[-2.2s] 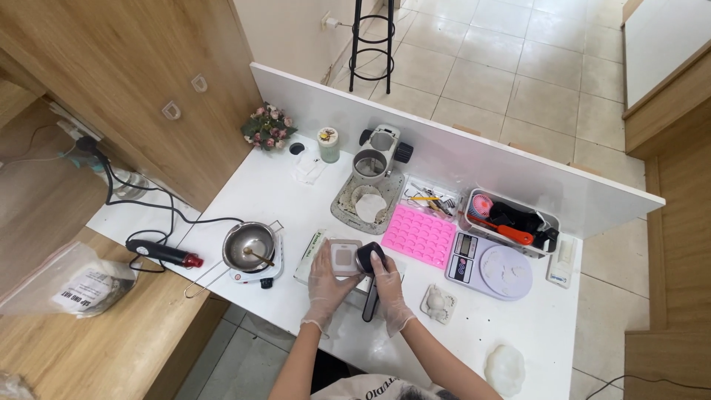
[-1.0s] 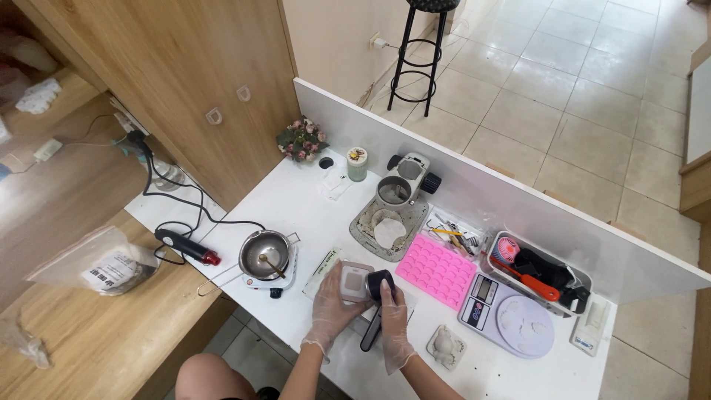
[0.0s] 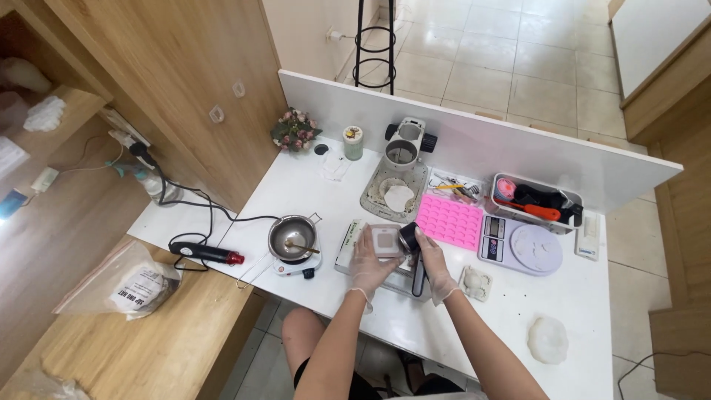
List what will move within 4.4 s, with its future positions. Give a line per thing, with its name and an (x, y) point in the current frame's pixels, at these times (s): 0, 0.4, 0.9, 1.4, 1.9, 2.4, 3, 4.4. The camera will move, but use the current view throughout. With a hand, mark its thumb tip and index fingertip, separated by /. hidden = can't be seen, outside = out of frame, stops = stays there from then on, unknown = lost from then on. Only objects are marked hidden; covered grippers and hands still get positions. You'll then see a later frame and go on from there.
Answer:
square translucent silicone mold: (386, 241) (384, 241) (387, 240) (387, 242) (387, 242) (387, 243) (391, 245) (361, 241)
left hand: (402, 260)/(364, 223) (403, 260)/(364, 225) (401, 259)/(363, 225) (400, 260)/(363, 226) (401, 261)/(363, 226) (402, 259)/(363, 226) (403, 259)/(365, 227) (369, 283)/(347, 270)

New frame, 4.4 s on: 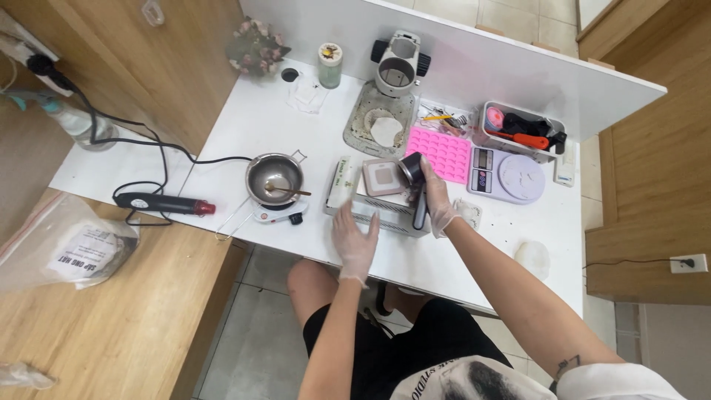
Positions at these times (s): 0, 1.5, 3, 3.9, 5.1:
square translucent silicone mold: (383, 178) (383, 178) (399, 183) (404, 201) (427, 204)
black handheld mini fan: (416, 181) (423, 187) (421, 188) (435, 202) (442, 203)
left hand: (380, 227)/(354, 215) (379, 271)/(360, 231) (399, 215)/(365, 175) (397, 237)/(366, 196) (431, 219)/(394, 181)
right hand: (430, 160)/(415, 180) (430, 161)/(414, 175) (431, 166)/(420, 172) (442, 176)/(428, 193) (458, 182)/(441, 187)

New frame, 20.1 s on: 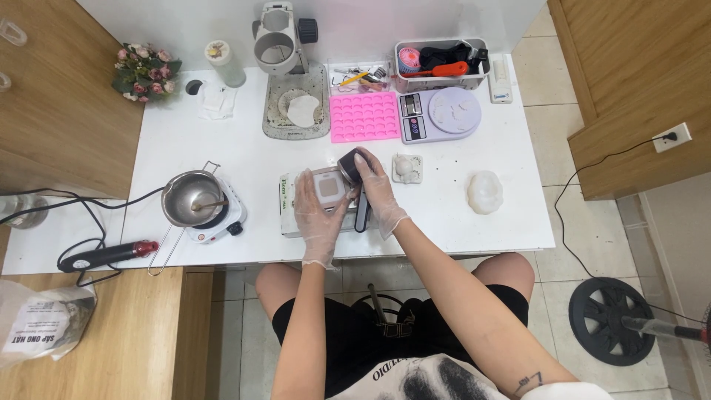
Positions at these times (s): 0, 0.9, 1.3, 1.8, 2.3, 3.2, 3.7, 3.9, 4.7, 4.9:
left hand: (348, 197)/(306, 170) (348, 197)/(305, 169) (348, 197)/(305, 170) (349, 196)/(304, 170) (350, 197)/(305, 171) (351, 194)/(306, 161) (336, 214)/(336, 161) (339, 211)/(338, 165) (351, 185)/(336, 164) (352, 185)/(337, 165)

